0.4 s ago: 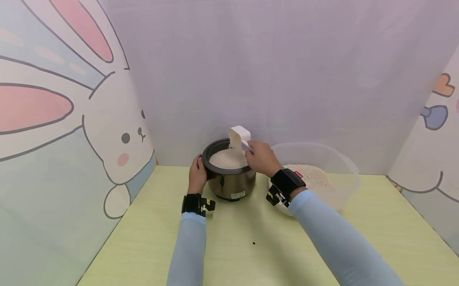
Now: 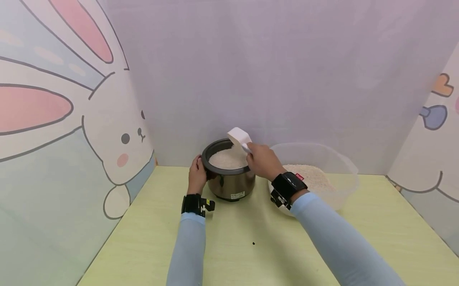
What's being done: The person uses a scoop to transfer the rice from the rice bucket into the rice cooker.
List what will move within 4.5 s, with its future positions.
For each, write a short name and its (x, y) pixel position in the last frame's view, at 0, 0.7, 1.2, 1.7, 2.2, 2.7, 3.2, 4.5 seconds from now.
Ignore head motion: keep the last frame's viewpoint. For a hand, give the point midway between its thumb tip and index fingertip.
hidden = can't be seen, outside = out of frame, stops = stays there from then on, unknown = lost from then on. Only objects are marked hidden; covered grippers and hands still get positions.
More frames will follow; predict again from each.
white plastic rice scoop: (240, 138) (240, 136) (244, 128) (242, 128) (245, 135) (264, 145) (267, 178) (263, 191)
right hand: (251, 154) (251, 148) (255, 143) (253, 144) (257, 150) (272, 162) (276, 192) (268, 210)

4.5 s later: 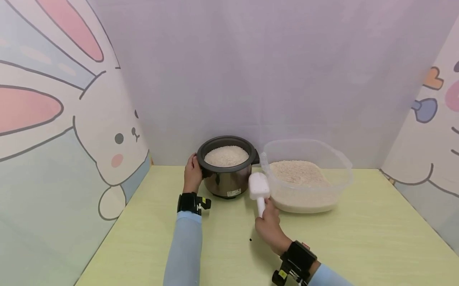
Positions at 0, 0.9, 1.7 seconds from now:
white plastic rice scoop: (259, 188) (259, 197) (258, 198)
right hand: (264, 207) (263, 218) (266, 219)

